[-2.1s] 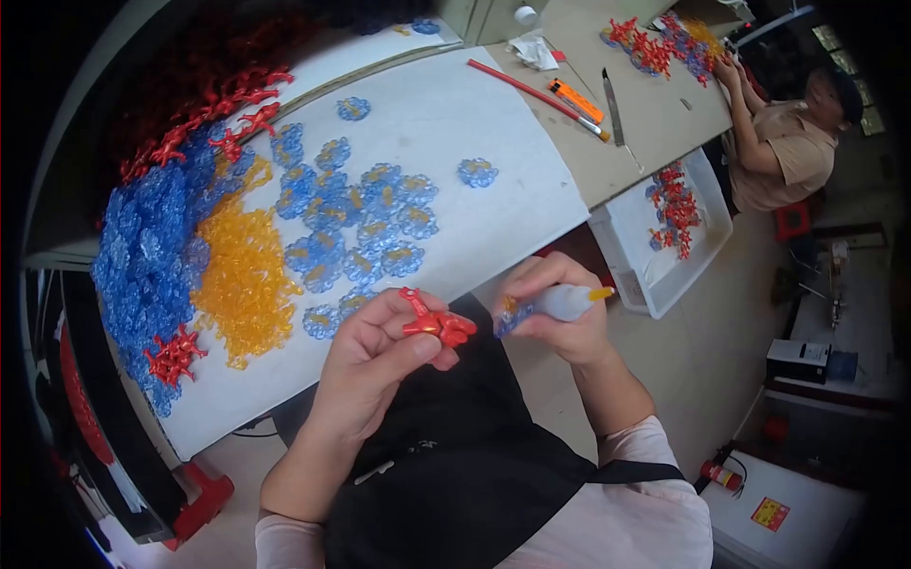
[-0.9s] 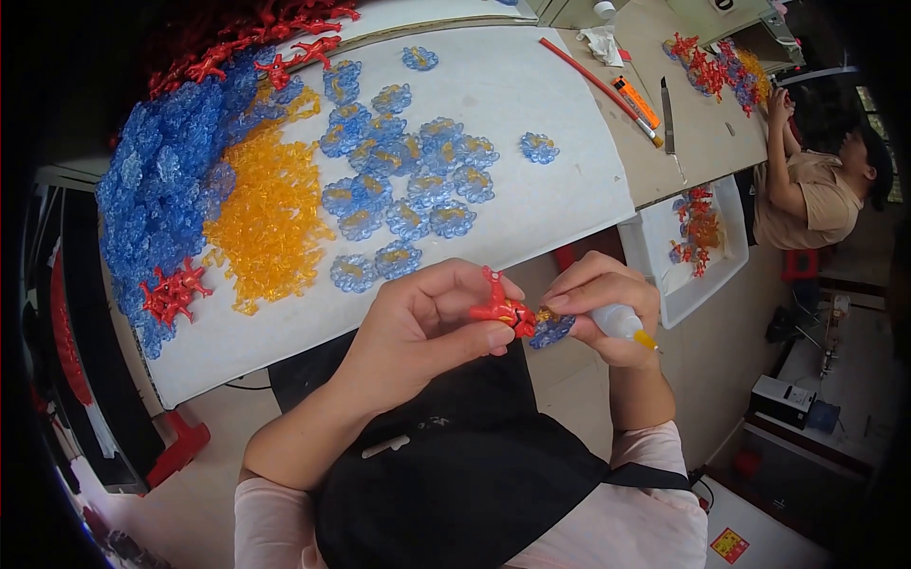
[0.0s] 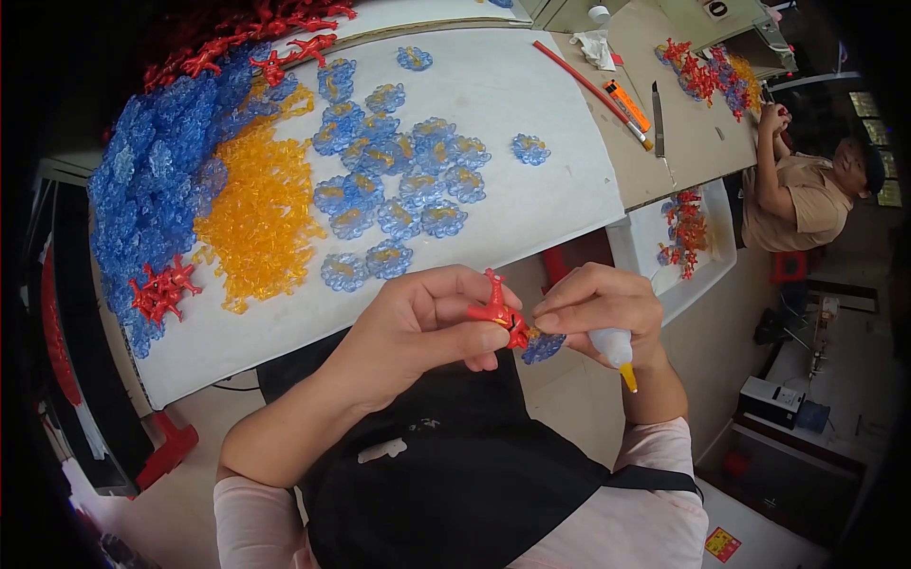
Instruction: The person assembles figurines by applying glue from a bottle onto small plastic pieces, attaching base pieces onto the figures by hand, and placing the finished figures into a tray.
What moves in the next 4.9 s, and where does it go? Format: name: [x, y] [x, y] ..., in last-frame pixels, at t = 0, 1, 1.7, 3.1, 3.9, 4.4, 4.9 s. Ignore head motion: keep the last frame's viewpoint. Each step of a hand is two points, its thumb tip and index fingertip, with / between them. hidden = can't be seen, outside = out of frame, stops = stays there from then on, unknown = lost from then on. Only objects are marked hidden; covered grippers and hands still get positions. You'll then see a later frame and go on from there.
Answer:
white glue bottle with yellow nozzle: [613, 344] [612, 348] [605, 358] [563, 347] [568, 346] [551, 342] [551, 337]
red plastic figure: [500, 313] [508, 309] [512, 312] [492, 296] [480, 299] [457, 298] [456, 294]
blue and amber plastic base: [542, 346] [543, 344] [540, 350] [519, 334] [507, 336] [487, 335] [487, 332]
left hand: [504, 332]/[506, 303] [512, 316]/[518, 304] [514, 322]/[521, 308] [498, 326]/[503, 294] [490, 327]/[496, 296] [467, 328]/[474, 297] [462, 326]/[476, 295]
right hand: [549, 350]/[545, 325] [556, 343]/[544, 323] [556, 347]/[547, 330] [531, 342]/[527, 322] [520, 340]/[510, 316] [501, 338]/[486, 317] [498, 331]/[485, 311]

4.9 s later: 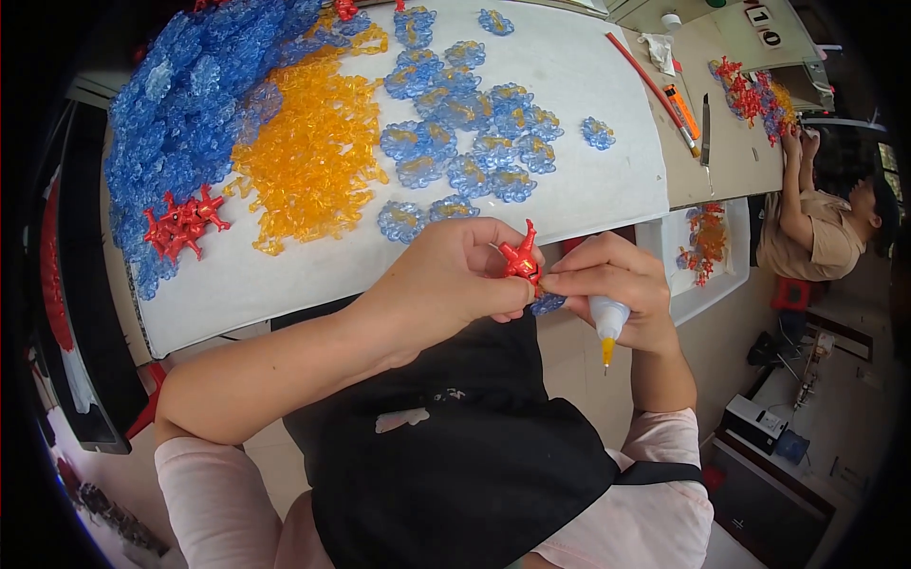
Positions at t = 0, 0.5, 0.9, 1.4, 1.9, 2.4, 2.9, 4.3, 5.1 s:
white glue bottle with yellow nozzle: [609, 316] [608, 328] [612, 346] [605, 358] [595, 289] [579, 300] [575, 318] [629, 298] [615, 352]
red plastic figure: [521, 260] [520, 268] [526, 286] [513, 288] hidden hidden hidden hidden hidden
blue and amber plastic base: [547, 303] [545, 311] [549, 329] [541, 336] [45, 257] hidden hidden hidden hidden
red plastic figure: hidden hidden hidden hidden hidden hidden hidden [472, 240] [483, 255]
left hand: [526, 294]/[538, 265] [528, 304]/[538, 271] [530, 324]/[543, 285] [515, 334]/[525, 293] [42, 289]/[40, 266] [69, 305]/[62, 298] [146, 273]/[154, 216] [477, 264]/[474, 221] [484, 281]/[493, 228]
right hand: [556, 304]/[550, 282] [555, 317]/[550, 290] [561, 332]/[554, 308] [545, 333]/[543, 312] [546, 269]/[553, 249] [533, 283]/[539, 262] [524, 302]/[532, 279] [611, 321]/[641, 276] [559, 371]/[629, 333]

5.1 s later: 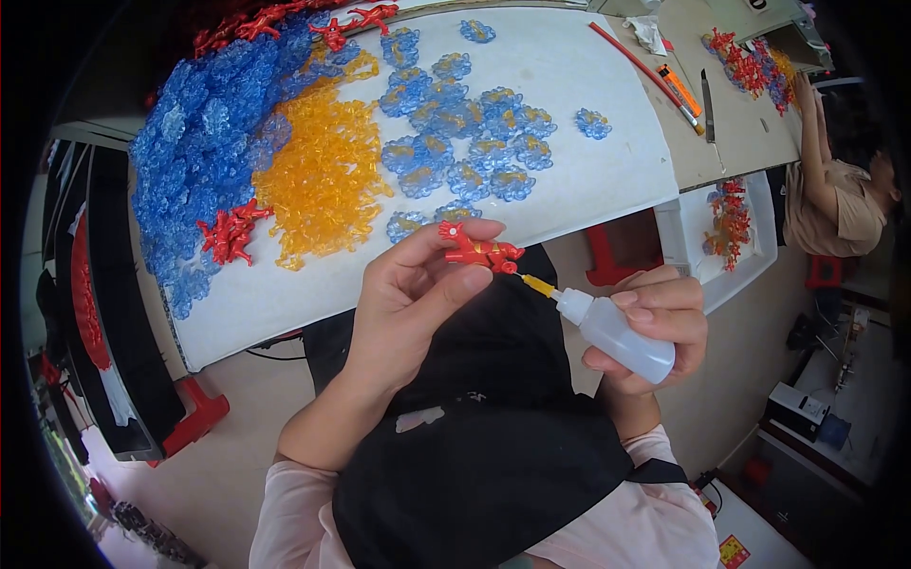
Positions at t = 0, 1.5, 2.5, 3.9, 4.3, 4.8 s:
white glue bottle with yellow nozzle: [619, 336] [623, 333] [561, 81] [662, 268] [675, 278] [659, 286]
red plastic figure: [481, 252] [493, 253] [413, 210] [490, 230] [484, 239] [490, 251]
blue and amber plastic base: [477, 31] [477, 31] [477, 31] [616, 261] [631, 268] [615, 279]
left hand: [484, 277]/[490, 226] [485, 264]/[498, 232] [411, 224]/[413, 188] [488, 246]/[488, 205] [480, 252]/[481, 215] [487, 262]/[488, 228]
right hand: [565, 359]/[630, 315] [565, 346]/[633, 312] [543, 97]/[554, 69] [616, 277]/[624, 238] [628, 283]/[638, 257] [613, 295]/[620, 269]

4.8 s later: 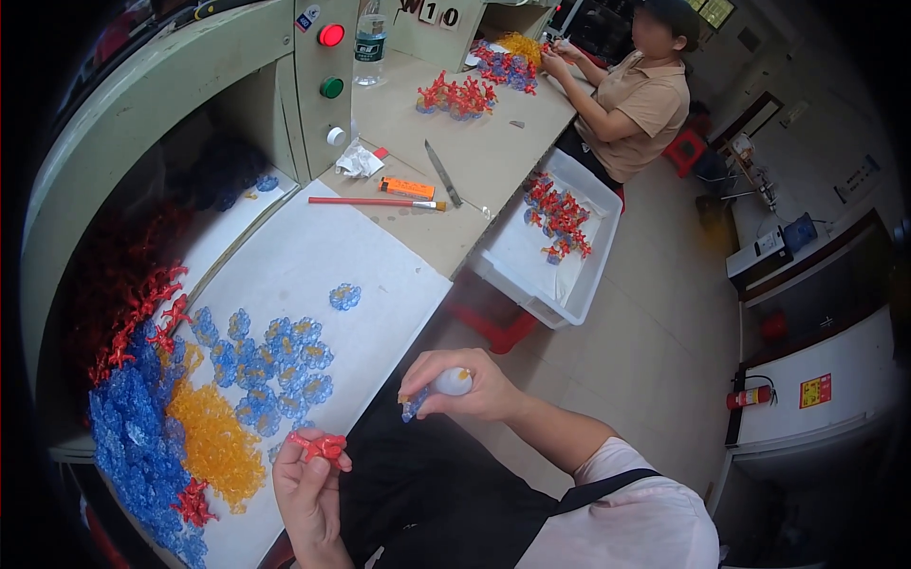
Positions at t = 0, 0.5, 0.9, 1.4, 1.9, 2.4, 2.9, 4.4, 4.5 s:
white glue bottle with yellow nozzle: [453, 381] [457, 370] [447, 386] [451, 390] [450, 399] [447, 399] [457, 408] stops
red plastic figure: [320, 447] [363, 420] [371, 427] [374, 427] [375, 431] [372, 433] [378, 434] [379, 414] [378, 414]
blue and amber plastic base: [413, 405] [414, 403] [406, 421] [409, 425] [403, 430] [401, 434] [408, 440] [405, 430] [404, 430]
left hand: [319, 457]/[313, 430] [362, 431]/[363, 404] [372, 439]/[377, 412] [377, 438]/[383, 412] [383, 446]/[380, 419] [381, 446]/[379, 422] [382, 444]/[390, 420] [394, 432]/[398, 404] [393, 431]/[396, 403]
right hand: [421, 416]/[408, 397] [429, 407]/[418, 386] [419, 425]/[408, 402] [422, 428]/[408, 408] [419, 430]/[406, 411] [415, 429]/[404, 417] [430, 437]/[406, 427] [426, 422]/[400, 415] [425, 422]/[399, 414]

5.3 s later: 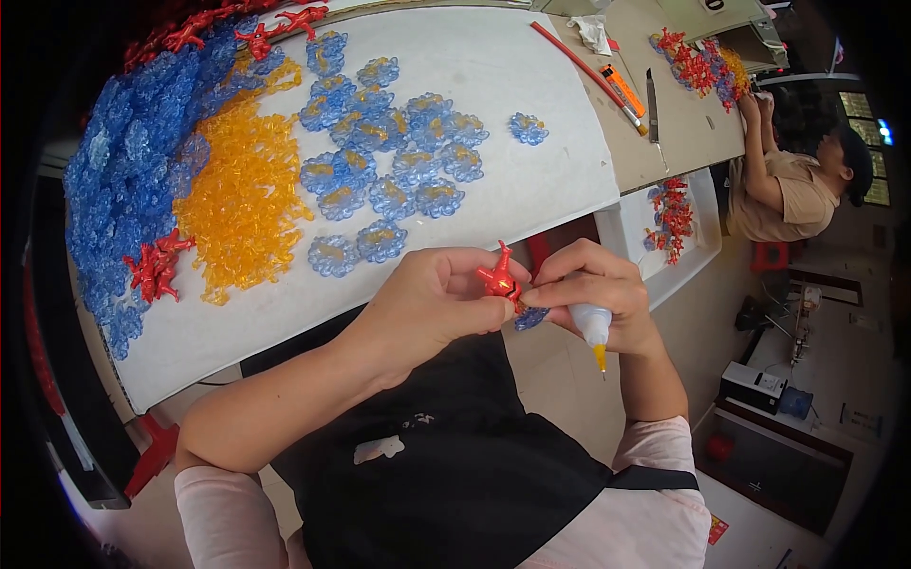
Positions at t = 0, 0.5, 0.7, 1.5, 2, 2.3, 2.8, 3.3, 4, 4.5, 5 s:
white glue bottle with yellow nozzle: [592, 321] [560, 326] [548, 328] [532, 315] [542, 320] [533, 314] [521, 283] [524, 286] [531, 298] [535, 288] [540, 277]
red plastic figure: [501, 279] [464, 294] [461, 288] [426, 280] [436, 282] [424, 275] [61, 352] [44, 318] hidden hidden hidden
blue and amber plastic base: [531, 316] [507, 322] [497, 325] [462, 317] [473, 321] [463, 315] [74, 328] [49, 304] hidden hidden hidden
red plastic figure: hidden hidden hidden hidden hidden hidden hidden hidden hidden [118, 286] [357, 252]
left hand: [513, 314]/[522, 281] [471, 325]/[486, 289] [467, 320]/[481, 284] [442, 312]/[453, 272] [449, 320]/[464, 275] [440, 314]/[455, 271] [82, 373]/[62, 344] [52, 349]/[45, 330] [83, 326]/[66, 291] [129, 282]/[120, 269] [356, 261]/[350, 222]

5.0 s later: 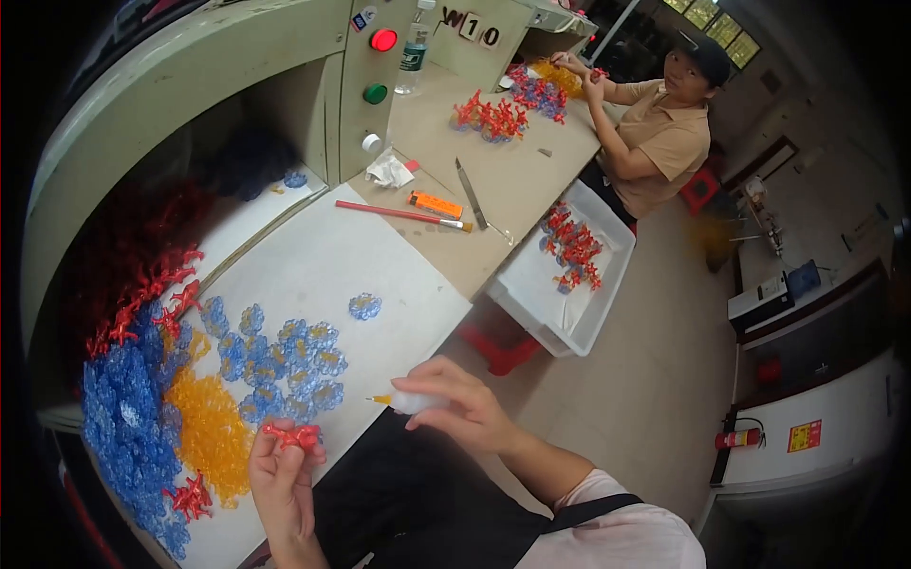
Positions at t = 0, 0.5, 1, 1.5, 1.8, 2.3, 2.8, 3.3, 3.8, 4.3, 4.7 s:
white glue bottle with yellow nozzle: [419, 401] [457, 407] [436, 452] [434, 450] [447, 443] [439, 445] [435, 308] [437, 315] [476, 362] [459, 414] [460, 421]
red plastic figure: [293, 435] [329, 430] [332, 436] [336, 435] [339, 435] [343, 433] [280, 436] [307, 438] [366, 423] [377, 434] [380, 435]
blue and amber plastic base: [364, 306] [364, 306] [364, 306] [364, 306] [364, 306] [364, 306] [364, 306] [398, 313] [436, 370] [408, 435] [406, 440]
left hand: [292, 442]/[282, 416] [330, 441]/[327, 411] [340, 452]/[331, 418] [341, 449]/[334, 417] [333, 446]/[337, 420] [336, 443]/[342, 418] [269, 449]/[274, 421] [301, 450]/[304, 424] [358, 432]/[363, 410] [378, 446]/[380, 422] [383, 448]/[384, 425]
right hand: [420, 416]/[401, 377] [450, 445]/[462, 382] [414, 481]/[429, 437] [412, 479]/[426, 435] [428, 474]/[449, 425] [417, 471]/[434, 431] [417, 322]/[407, 298] [427, 328]/[406, 308] [448, 370]/[437, 350] [426, 433]/[412, 417] [426, 436]/[412, 420]

